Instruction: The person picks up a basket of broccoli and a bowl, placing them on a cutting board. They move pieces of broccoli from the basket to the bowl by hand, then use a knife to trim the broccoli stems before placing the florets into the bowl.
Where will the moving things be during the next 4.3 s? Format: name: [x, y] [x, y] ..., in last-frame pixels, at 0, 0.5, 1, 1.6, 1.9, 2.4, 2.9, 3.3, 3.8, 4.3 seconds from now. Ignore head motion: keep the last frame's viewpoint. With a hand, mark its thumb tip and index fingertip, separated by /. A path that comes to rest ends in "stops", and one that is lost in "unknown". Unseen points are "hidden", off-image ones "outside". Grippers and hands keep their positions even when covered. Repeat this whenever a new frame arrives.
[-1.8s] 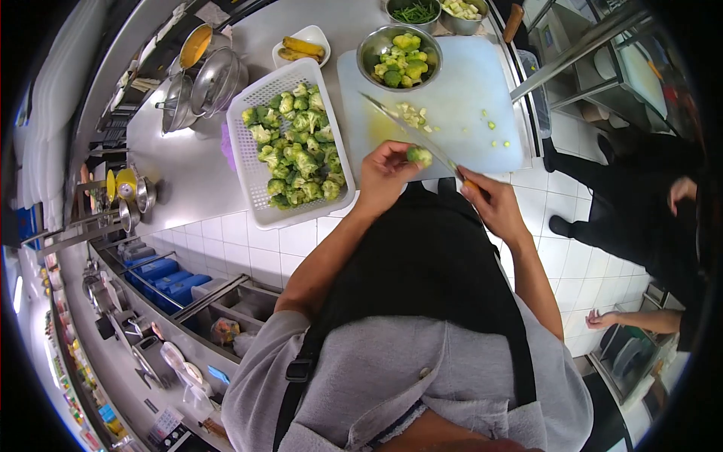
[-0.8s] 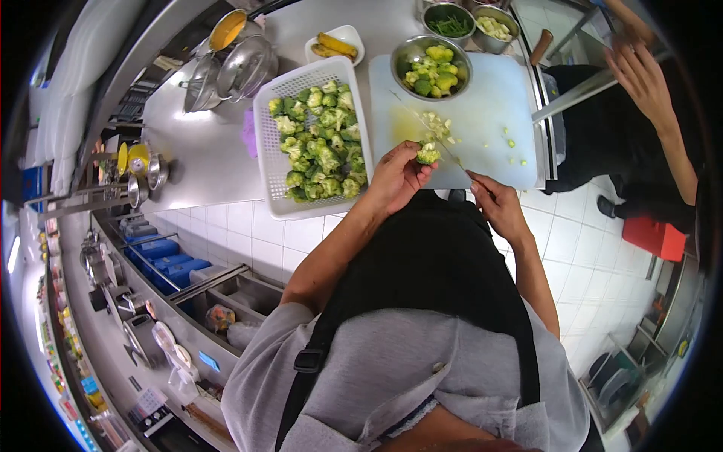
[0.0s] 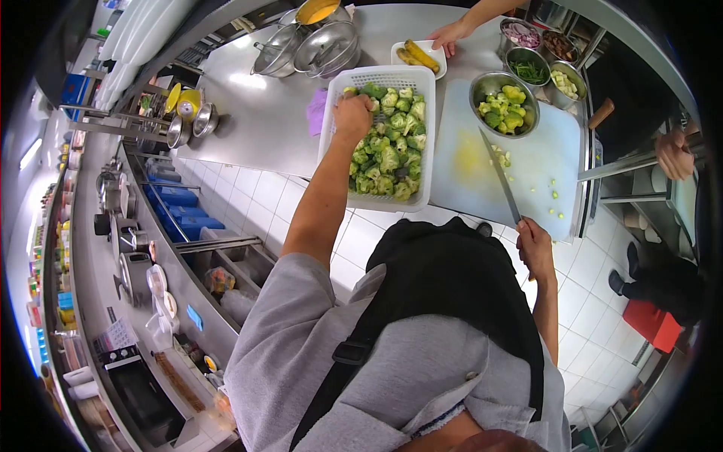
chef's knife with orange handle: [506, 190] [506, 189] [507, 189] [506, 189] [500, 190] [498, 192] [499, 193] [485, 198] [512, 204] [486, 201]
small broccoli scrap: hidden hidden hidden [374, 97] [408, 103] [485, 128] [574, 221] hidden hidden hidden
left hand: [366, 111]/[365, 102] [375, 95]/[371, 85] [376, 105]/[375, 98] [367, 103]/[371, 90] [406, 112]/[408, 103] [484, 133]/[481, 128] [572, 219]/[575, 214] [577, 252]/[586, 241] [474, 206]/[479, 177] [409, 152]/[413, 148]
right hand: [521, 223]/[516, 222] [521, 223]/[516, 223] [520, 223]/[516, 221] [520, 223]/[516, 222] [516, 227]/[514, 221] [513, 226]/[512, 219] [513, 230]/[511, 223] [510, 237]/[506, 226] [531, 226]/[520, 236] [512, 228]/[505, 237]

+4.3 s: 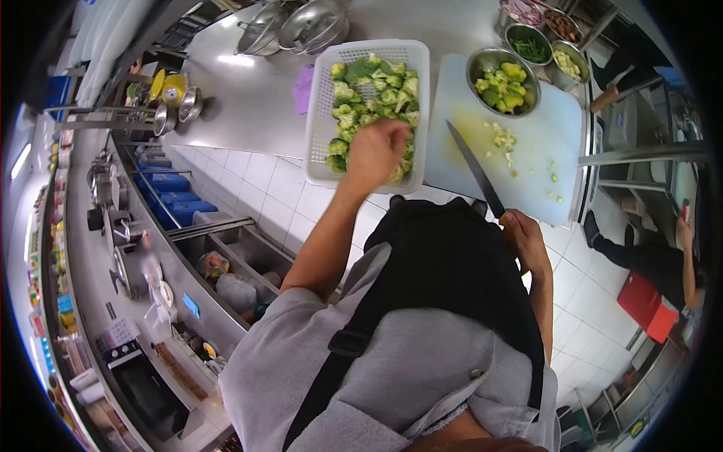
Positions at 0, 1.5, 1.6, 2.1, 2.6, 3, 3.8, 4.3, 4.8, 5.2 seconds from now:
chef's knife with orange handle: [483, 183] [496, 174] [496, 172] [493, 177] [500, 166] [496, 166] [494, 166] [477, 150] stops
broccoli floret: hidden [421, 112] [444, 126] [466, 140] [470, 144] hidden hidden hidden hidden hidden
broccoli floret: hidden hidden hidden hidden hidden hidden hidden [349, 70] [303, 46] [231, 18]
left hand: [402, 131]/[406, 127] [416, 120]/[415, 105] [440, 135]/[438, 118] [469, 143]/[462, 136] [468, 148]/[464, 140] [358, 80]/[349, 65] [359, 76]/[350, 78] [336, 58]/[344, 62] outside [334, 19]/[329, 19]
right hand: [510, 212]/[502, 221] [514, 205]/[512, 203] [515, 206]/[512, 204] [517, 221]/[512, 211] [515, 201]/[512, 194] [512, 202]/[509, 198] [509, 203]/[508, 198] [492, 195]/[497, 178] stops

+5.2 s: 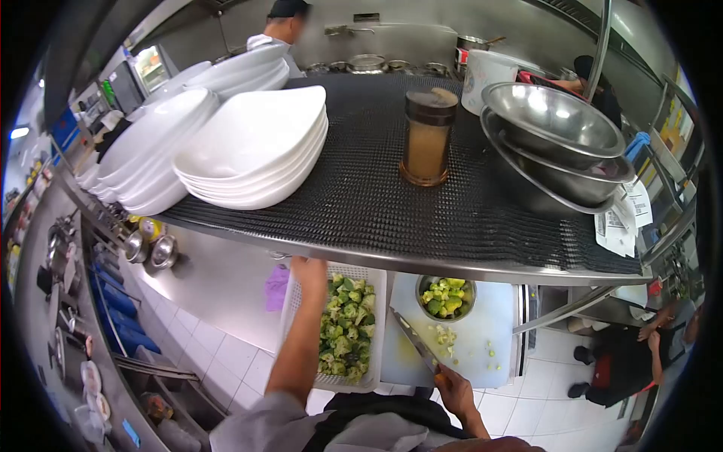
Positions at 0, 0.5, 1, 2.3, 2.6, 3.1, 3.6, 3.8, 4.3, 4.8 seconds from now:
broccoli floret: [260, 263] [158, 208] [371, 353] [379, 346] [378, 342] [389, 344] [360, 353] [345, 358] [365, 364] [386, 358]
white cloth: hidden [209, 120] [250, 127] [250, 127] [250, 127] [250, 127] [250, 127] [229, 114] [161, 71] [574, 414]
left hand: [317, 244]/[312, 240] [177, 170]/[135, 142] [367, 343]/[373, 337] [378, 348]/[375, 336] [376, 347]/[373, 335] [383, 345]/[382, 333] [358, 357]/[359, 343] [340, 357]/[342, 345] [354, 361]/[357, 351] [378, 354]/[381, 342]
right hand: [437, 381]/[442, 366] [439, 383]/[443, 369] [443, 379]/[445, 368] [435, 374]/[439, 353] [433, 374]/[436, 355] [434, 367]/[433, 354] [212, 309]/[209, 193] [202, 165]/[236, 116] [178, 105]/[190, 68] [577, 420]/[602, 398]

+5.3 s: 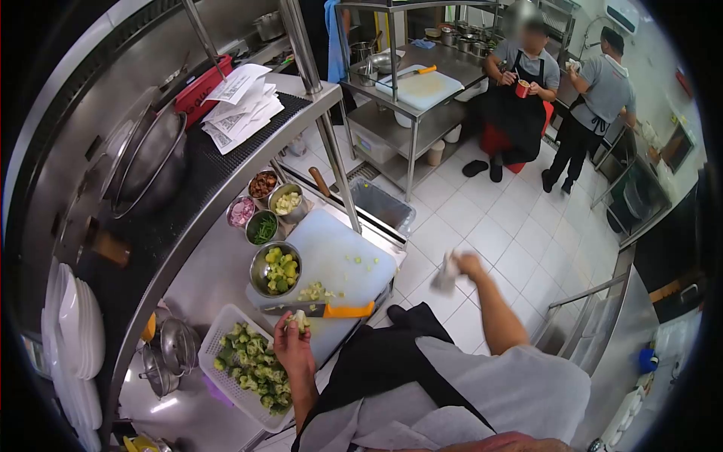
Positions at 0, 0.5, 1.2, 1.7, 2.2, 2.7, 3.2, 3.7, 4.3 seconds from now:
chef's knife with orange handle: [317, 310] [317, 310] [303, 312] [305, 318] [313, 317] [315, 318] [315, 313] [319, 318] [320, 317]
broccoli floret: [299, 322] [292, 338] [289, 333] [285, 326] [264, 325] [265, 325] [285, 323] [278, 328] [282, 330]
left hand: [290, 322]/[286, 312] [287, 342]/[280, 333] [288, 340]/[281, 329] [286, 330]/[280, 329] [260, 331]/[262, 333] [263, 331]/[262, 334] [291, 327]/[279, 324] [286, 327]/[272, 325] [273, 333]/[280, 328]
right hand: [448, 257]/[458, 263] [370, 259]/[362, 252] [340, 317]/[331, 305] [337, 318]/[328, 312] [366, 315]/[354, 309] [368, 315]/[355, 307] [363, 314]/[352, 306] [370, 318]/[358, 310] [371, 316]/[359, 309]

